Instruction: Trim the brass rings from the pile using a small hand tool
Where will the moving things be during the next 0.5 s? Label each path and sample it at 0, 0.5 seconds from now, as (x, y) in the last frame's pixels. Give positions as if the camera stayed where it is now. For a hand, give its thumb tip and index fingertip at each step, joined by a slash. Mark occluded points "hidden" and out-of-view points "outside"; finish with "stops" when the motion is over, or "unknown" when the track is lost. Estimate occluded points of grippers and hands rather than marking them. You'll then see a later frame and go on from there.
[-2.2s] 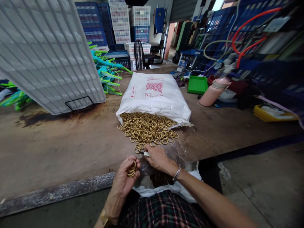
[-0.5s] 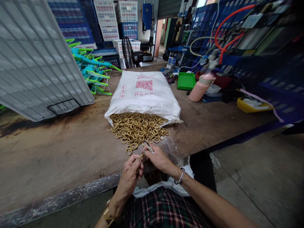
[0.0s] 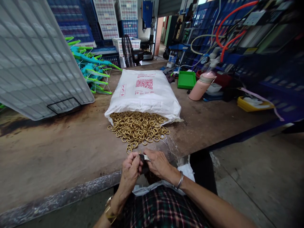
left hand: (141, 153)/(141, 160) (141, 158)/(140, 166)

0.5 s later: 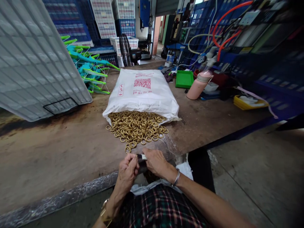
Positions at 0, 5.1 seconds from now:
small trimming knife with taped handle: (143, 156) (153, 150)
right hand: (149, 156)/(145, 153) (158, 151)/(153, 151)

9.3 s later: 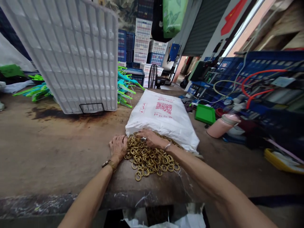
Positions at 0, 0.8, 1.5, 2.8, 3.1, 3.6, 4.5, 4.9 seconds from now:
small trimming knife with taped handle: (143, 139) (170, 163) (176, 165) (172, 179) (183, 183) (174, 186) (168, 185) (160, 192)
pile of brass rings: (149, 156) (152, 153) (158, 157) (156, 154) stops
brass ring: hidden hidden hidden (164, 178) (169, 181) (161, 191) (156, 192) (156, 191)
left hand: (126, 139)/(126, 137) (135, 149)/(132, 142) (145, 150)/(140, 143) (144, 182)/(144, 179) (156, 189)/(156, 181) (163, 194)/(161, 195) (159, 195)/(157, 200) (157, 193)/(155, 198)
right hand: (147, 141)/(137, 137) (172, 168)/(165, 152) (175, 168)/(169, 154) (173, 179)/(166, 172) (173, 178)/(171, 184) (163, 186)/(166, 198) (160, 184)/(159, 191) (165, 198)/(155, 187)

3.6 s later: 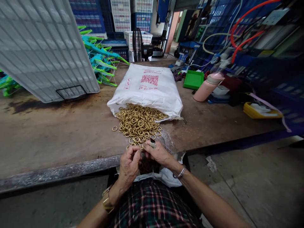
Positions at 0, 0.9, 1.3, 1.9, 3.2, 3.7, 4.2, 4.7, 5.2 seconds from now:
small trimming knife with taped handle: (152, 143) (149, 144) (144, 151) (143, 153) (154, 143) (151, 142) (154, 141) (148, 145) (149, 145)
brass ring: (142, 149) (138, 151) (136, 149) (136, 152) (140, 162) (136, 170) hidden hidden hidden
brass ring: hidden hidden hidden hidden hidden hidden (145, 148) (141, 151) (141, 153)
left hand: (142, 150)/(142, 152) (137, 151)/(137, 155) (136, 150)/(136, 154) (135, 153)/(137, 157) (141, 158)/(142, 164) (139, 157)/(139, 164) (143, 155)/(143, 149) (143, 155)/(142, 156) (142, 154)/(141, 157)
right hand: (142, 145)/(146, 153) (141, 144)/(141, 150) (148, 154)/(140, 149) (147, 155)/(141, 150) (154, 145)/(152, 141) (152, 142)/(151, 141) (147, 146)/(148, 146) (141, 148)/(144, 152) (141, 145)/(144, 153)

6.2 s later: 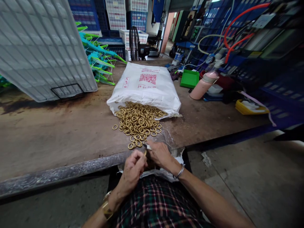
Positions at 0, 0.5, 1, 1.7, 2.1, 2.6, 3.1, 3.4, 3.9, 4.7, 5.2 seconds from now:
small trimming knife with taped handle: (148, 147) (147, 142) (152, 142) (149, 145) (150, 145) (144, 152) (144, 154) (143, 154) (141, 150) (137, 144) (143, 142)
brass ring: (145, 153) (141, 161) hidden hidden hidden hidden hidden hidden hidden hidden hidden
brass ring: hidden hidden (145, 150) (142, 151) (141, 152) (140, 153) (139, 155) (139, 155) (136, 161) hidden hidden
left hand: (147, 156)/(145, 163) (142, 155)/(143, 157) (146, 155)/(144, 150) (143, 151)/(143, 156) (141, 153)/(140, 159) (140, 153)/(137, 158) (139, 155)/(137, 159) (139, 155)/(138, 160) (137, 163)/(137, 170) (121, 154)/(123, 158) (134, 141)/(134, 143)
right hand: (153, 149)/(149, 146) (147, 144)/(147, 140) (147, 145)/(145, 146) (141, 147)/(144, 151) (143, 145)/(146, 151) (148, 156)/(142, 155) (147, 156)/(142, 157) (147, 156)/(142, 155) (146, 151)/(142, 149) (137, 144)/(133, 143) (136, 141)/(138, 147)

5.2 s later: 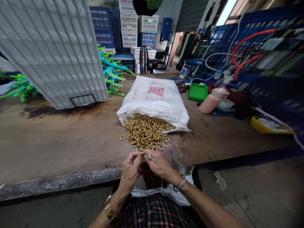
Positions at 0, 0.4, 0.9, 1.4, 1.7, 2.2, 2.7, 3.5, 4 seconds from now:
small trimming knife with taped handle: (150, 156) (153, 153) (152, 161) (151, 163) (156, 156) (142, 160) (157, 151) (153, 154) (154, 152)
brass ring: (143, 153) (146, 157) (148, 159) (148, 162) (150, 171) hidden hidden hidden hidden
left hand: (141, 154)/(141, 156) (147, 157)/(146, 161) (148, 157)/(146, 163) (149, 161)/(147, 168) (148, 170)/(147, 181) (136, 168)/(137, 167) (138, 159)/(137, 157) (147, 160)/(148, 161) (145, 157)/(145, 163)
right hand: (144, 155)/(145, 161) (147, 153)/(150, 160) (153, 161)/(149, 164) (155, 166)/(149, 163) (157, 158)/(154, 157) (148, 162)/(142, 157) (149, 150)/(149, 153) (146, 154)/(148, 158) (147, 152)/(149, 158)

